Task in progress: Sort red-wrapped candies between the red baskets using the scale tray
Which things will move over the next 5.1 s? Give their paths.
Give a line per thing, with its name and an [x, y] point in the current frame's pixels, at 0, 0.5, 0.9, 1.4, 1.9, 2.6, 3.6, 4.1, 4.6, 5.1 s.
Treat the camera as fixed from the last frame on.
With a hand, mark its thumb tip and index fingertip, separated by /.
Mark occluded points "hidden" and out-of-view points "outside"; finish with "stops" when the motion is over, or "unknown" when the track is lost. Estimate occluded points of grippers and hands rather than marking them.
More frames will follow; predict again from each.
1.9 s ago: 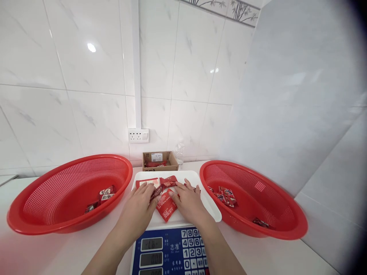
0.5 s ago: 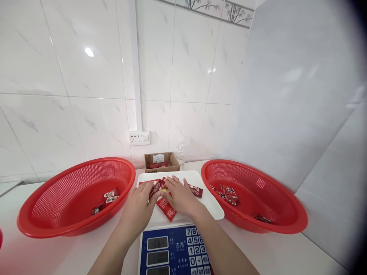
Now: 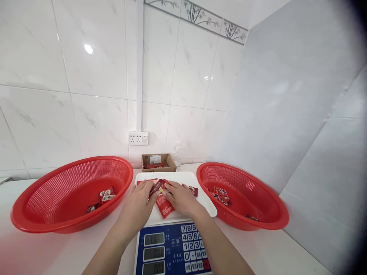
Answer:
dark red Sweet Sugar candy packet: [156, 186] [170, 194] [223, 167] [233, 168] [228, 173] [223, 175] [220, 175] [216, 175] stops
red and cream packet: [148, 186] [148, 186] [148, 186] [148, 186] [148, 186] [148, 186] [156, 187] [159, 185] [163, 189] [166, 194]
flat red packet with white print: [165, 205] [171, 207] [175, 203] [170, 208] [168, 208] hidden [166, 204] [166, 204] [166, 204] hidden
small orange-red candy: hidden hidden [185, 197] [185, 197] [185, 197] [192, 200] [197, 199] [197, 199] [197, 199] [203, 201]
crimson candy packet: [166, 183] [171, 185] [171, 185] [174, 185] [174, 186] [169, 184] [172, 186] stops
left hand: [157, 189]/[158, 190] [169, 198]/[172, 197] [174, 195]/[174, 187] [188, 196]/[181, 185] [192, 201]/[180, 184] [201, 201]/[191, 184] [156, 185]/[155, 178] [158, 186]/[153, 178] [160, 185]/[158, 183] [200, 201]/[195, 189]
right hand: [163, 190]/[162, 186] [176, 192]/[166, 190] [228, 168]/[222, 165] [238, 167]/[228, 164] [231, 172]/[221, 169] [225, 172]/[216, 170] [222, 173]/[212, 170] [219, 173]/[210, 170] stops

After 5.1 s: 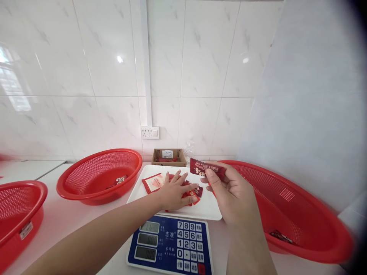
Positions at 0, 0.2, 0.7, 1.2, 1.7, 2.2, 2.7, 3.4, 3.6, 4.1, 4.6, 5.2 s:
dark red Sweet Sugar candy packet: [208, 170] [207, 170] [207, 171] [205, 171] [203, 171] [204, 170] [204, 169] [205, 170] [209, 170] [191, 183] [190, 181] [197, 172]
small maroon candy packet: [196, 190] [194, 189] [187, 192] [189, 193] [188, 190] [189, 189] [189, 189] [186, 190] [186, 194] [189, 195] [189, 195] [186, 188]
red and cream packet: [154, 183] [154, 183] [154, 183] [154, 183] [154, 183] [153, 180] [155, 176] [162, 174] stops
flat red packet with white print: hidden hidden hidden [172, 195] [170, 195] [169, 195] [169, 196] [163, 188] [167, 195] hidden hidden hidden
small orange-red candy: [193, 197] [193, 199] [182, 200] [183, 199] [183, 199] [185, 196] [185, 196] [179, 199] [178, 199] [178, 194] [179, 197] [179, 200]
crimson candy packet: [176, 179] [175, 179] [173, 178] [178, 180] [184, 181] [180, 177] [180, 177] [186, 181] [186, 181] [183, 177] hidden hidden
left hand: [199, 199]/[199, 185] [197, 197]/[199, 190] [184, 195]/[189, 192] [190, 185]/[179, 173] [194, 189]/[186, 176] [170, 179]/[164, 170] [179, 178]/[174, 168] [195, 191]/[189, 173] [193, 189]/[185, 170] [185, 202]/[180, 174] [194, 196]/[188, 175] [186, 197]/[188, 177]
right hand: [207, 168]/[204, 164] [206, 167]/[203, 163] [206, 167]/[203, 164] [203, 169]/[201, 164] [201, 168]/[199, 165] [203, 167]/[201, 165] [204, 167]/[200, 164] [205, 168]/[203, 165] [208, 168]/[206, 167] [192, 182]/[190, 185] [192, 179]/[189, 181] [198, 170]/[195, 170]

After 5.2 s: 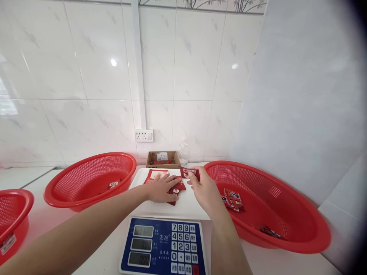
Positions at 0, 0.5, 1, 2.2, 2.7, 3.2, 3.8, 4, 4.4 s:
dark red Sweet Sugar candy packet: [190, 173] [189, 173] [187, 174] [175, 180] [173, 183] [177, 181] [193, 166] [195, 167] [206, 165]
small maroon candy packet: [178, 189] [175, 192] [173, 196] [166, 207] [167, 202] stops
red and cream packet: [156, 176] [156, 176] [158, 175] [163, 176] [164, 175] [168, 173] [170, 176] stops
small orange-red candy: [172, 202] [167, 201] [163, 201] stops
crimson candy packet: hidden hidden [178, 185] hidden hidden hidden [181, 192] [181, 193] [178, 194]
left hand: [179, 198]/[182, 178] [185, 190]/[182, 179] [181, 179]/[167, 171] [177, 199]/[170, 180] [178, 194]/[169, 183] [179, 193]/[173, 182] [186, 198]/[178, 181] [185, 197]/[177, 181] [180, 190]/[173, 174]
right hand: [190, 172]/[188, 172] [189, 171]/[186, 171] [188, 172]/[185, 172] [178, 177]/[174, 178] [178, 179]/[175, 181] [181, 177]/[179, 180] [195, 164]/[192, 165] [196, 164]/[194, 163] [210, 162]/[207, 160]

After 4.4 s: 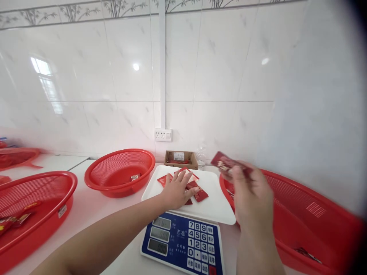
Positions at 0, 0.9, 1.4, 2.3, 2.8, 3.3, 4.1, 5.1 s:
dark red Sweet Sugar candy packet: [231, 166] [269, 169] [255, 169] [170, 184] [169, 187] [167, 186] [167, 178] [167, 184]
left hand: [199, 188]/[191, 173] [125, 190]/[125, 197] [149, 189]/[152, 181] [174, 180]/[179, 191] [168, 175]/[176, 187] [165, 172]/[171, 186] [158, 173]/[160, 176] [158, 175]/[157, 160]
right hand: [235, 163]/[231, 161] [279, 171]/[274, 173] [266, 166]/[259, 175] [174, 176]/[175, 193] [174, 179]/[175, 199] [170, 181]/[172, 198] [181, 178]/[183, 174] [158, 195]/[166, 211]

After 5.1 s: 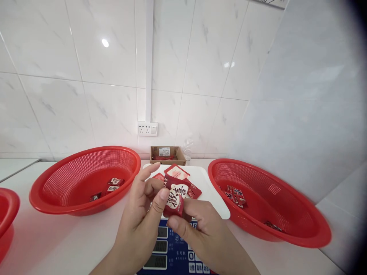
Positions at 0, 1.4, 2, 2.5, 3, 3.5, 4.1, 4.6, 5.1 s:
dark red Sweet Sugar candy packet: [175, 197] [188, 210] [187, 208] [184, 208] [184, 209] [181, 206] [180, 204] [181, 202] [178, 204]
left hand: [163, 187]/[158, 166] [181, 196]/[182, 218] [180, 193]/[180, 218] [176, 194]/[180, 213] [172, 189]/[176, 212] [170, 188]/[169, 210] [171, 186]/[169, 209] [177, 188]/[181, 189] [184, 206]/[188, 198]
right hand: [167, 214]/[175, 232] [195, 188]/[198, 215] [193, 193]/[192, 217] [190, 197]/[180, 210] [185, 200]/[178, 215] [191, 191]/[200, 219] [188, 187]/[192, 210] [187, 190]/[187, 205] [188, 203]/[186, 202]

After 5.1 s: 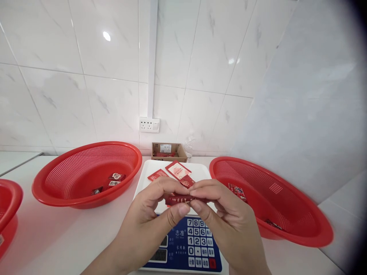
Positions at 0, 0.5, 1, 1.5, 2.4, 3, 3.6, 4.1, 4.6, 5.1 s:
dark red Sweet Sugar candy packet: [181, 199] [184, 205] [183, 205] [184, 205] [182, 195] [189, 197] [196, 200] [196, 208] [201, 217] [205, 214]
left hand: [186, 202]/[191, 194] [183, 201]/[186, 204] [173, 190]/[179, 198] [182, 194]/[189, 201] [175, 184]/[174, 201] [185, 191]/[177, 212] [191, 198]/[183, 216] [194, 208]/[191, 225] [197, 215]/[185, 236] [197, 214]/[187, 232]
right hand: [191, 199]/[189, 198] [192, 206]/[188, 207] [195, 197]/[188, 199] [186, 201]/[186, 201] [190, 193]/[193, 204] [193, 187]/[197, 208] [198, 183]/[198, 202] [193, 191]/[192, 199] [204, 191]/[204, 206] [211, 186]/[205, 197]

